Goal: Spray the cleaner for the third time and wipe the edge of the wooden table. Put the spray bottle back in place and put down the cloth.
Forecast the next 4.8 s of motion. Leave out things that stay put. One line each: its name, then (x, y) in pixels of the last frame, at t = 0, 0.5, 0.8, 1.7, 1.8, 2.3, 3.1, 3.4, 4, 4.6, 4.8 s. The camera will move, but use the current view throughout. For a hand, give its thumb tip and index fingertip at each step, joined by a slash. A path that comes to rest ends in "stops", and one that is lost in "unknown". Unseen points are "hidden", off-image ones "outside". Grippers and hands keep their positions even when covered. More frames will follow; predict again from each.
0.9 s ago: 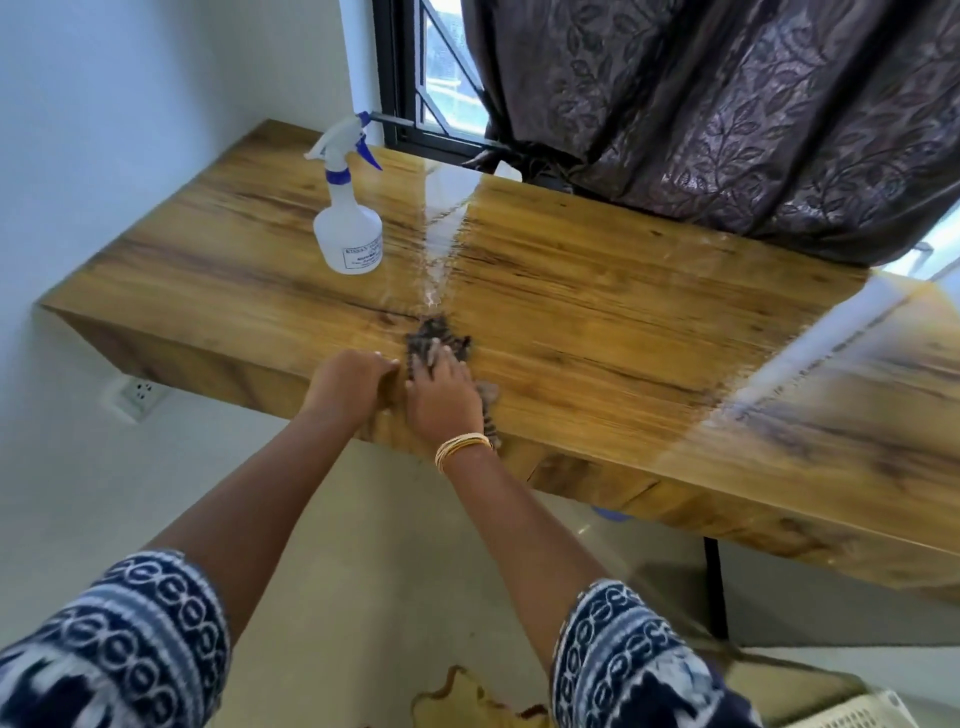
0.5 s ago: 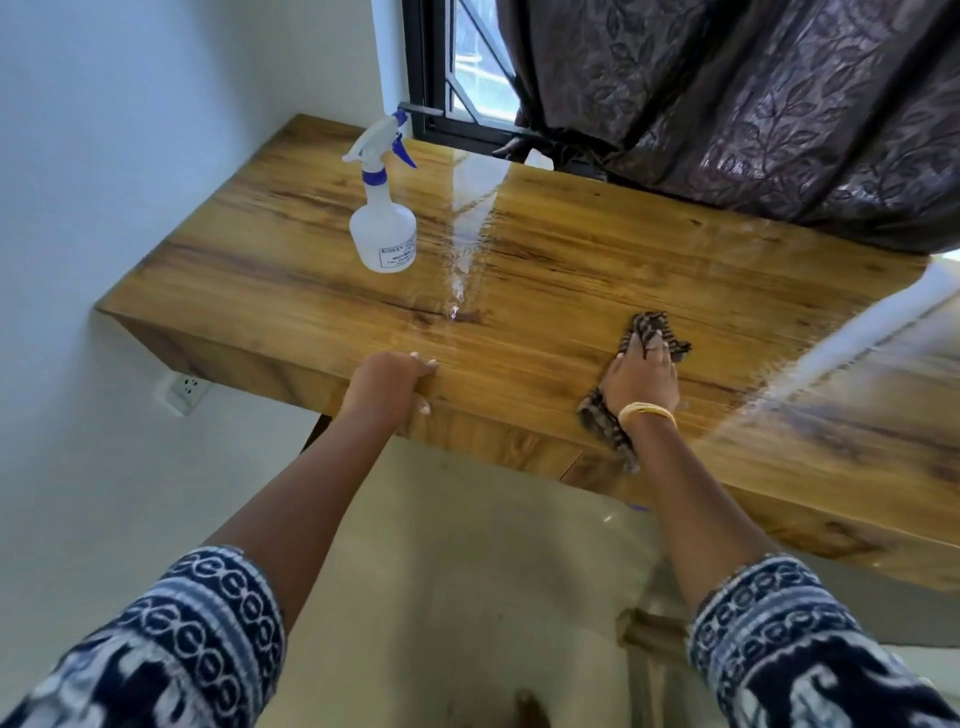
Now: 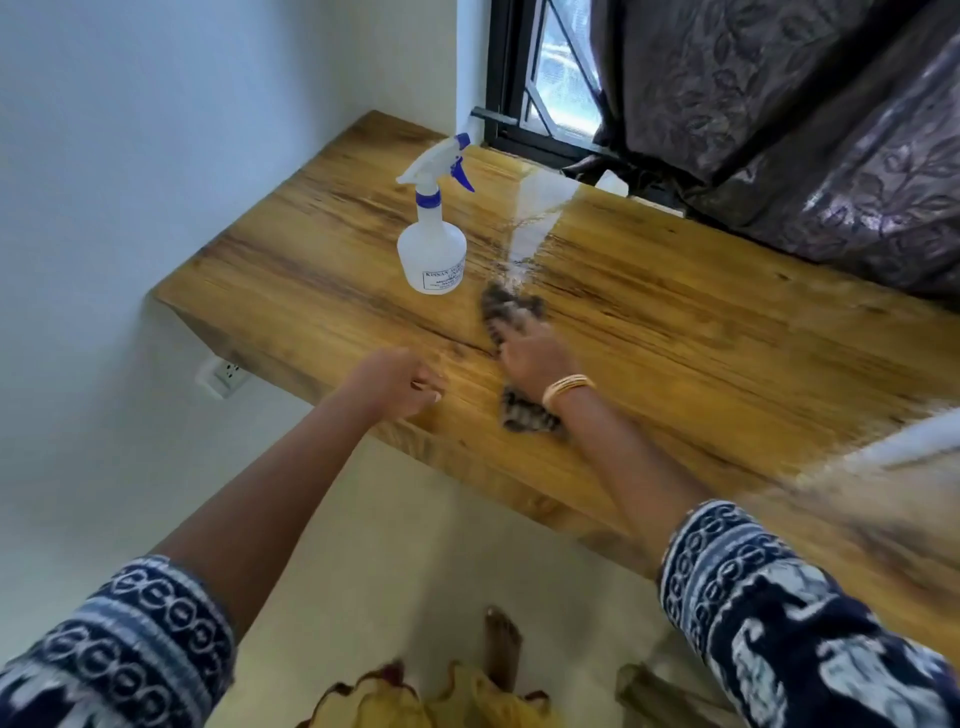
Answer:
white spray bottle with blue trigger: (432, 233) (432, 233) (436, 239) (500, 243) (525, 259) (583, 355) (794, 505) outside outside outside outside
dark striped cloth: (518, 342) (582, 297) (506, 297) (585, 287) (610, 305) (638, 391) (634, 378) stops
left hand: (433, 395)/(440, 390) (435, 276)/(404, 278) (466, 217)/(437, 215) (543, 206)/(546, 196) (562, 217)/(567, 206) (623, 302)/(628, 290) (891, 524)/(852, 470) (902, 629)/(884, 609) outside outside outside
right hand: (507, 346)/(500, 321) (563, 285)/(571, 266) (499, 277)/(488, 255) (612, 243)/(588, 239) (629, 263)/(608, 262) (656, 361)/(659, 346) (741, 547)/(781, 490) outside outside outside outside

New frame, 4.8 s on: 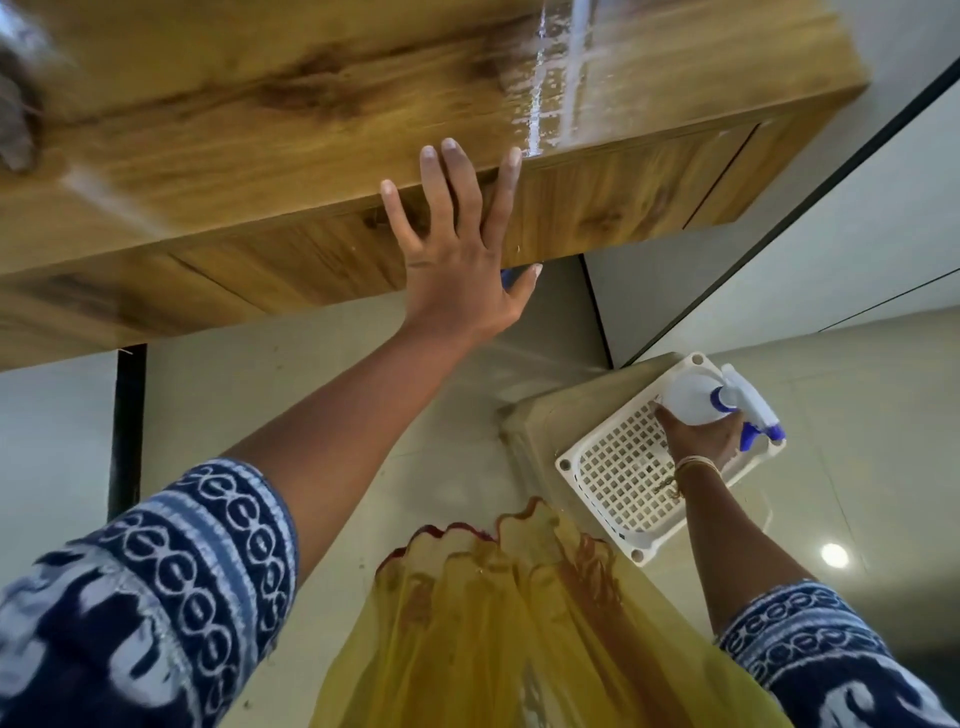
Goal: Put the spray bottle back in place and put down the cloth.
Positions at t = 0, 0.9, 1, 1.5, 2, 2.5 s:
white spray bottle with blue trigger: (710, 398) hidden hidden hidden hidden (732, 512)
dark striped cloth: (15, 117) (15, 117) (15, 117) (17, 114) (103, 228) (487, 494)
left hand: (535, 258)/(494, 156) (126, 180)/(165, 201) (18, 173)/(56, 201) outside (22, 286)/outside (443, 477)/(428, 459)
right hand: (664, 406)/(719, 406) (254, 154)/(235, 142) (145, 113)/(135, 100) outside/(3, 48) (30, 237)/(59, 237) (521, 517)/(492, 555)

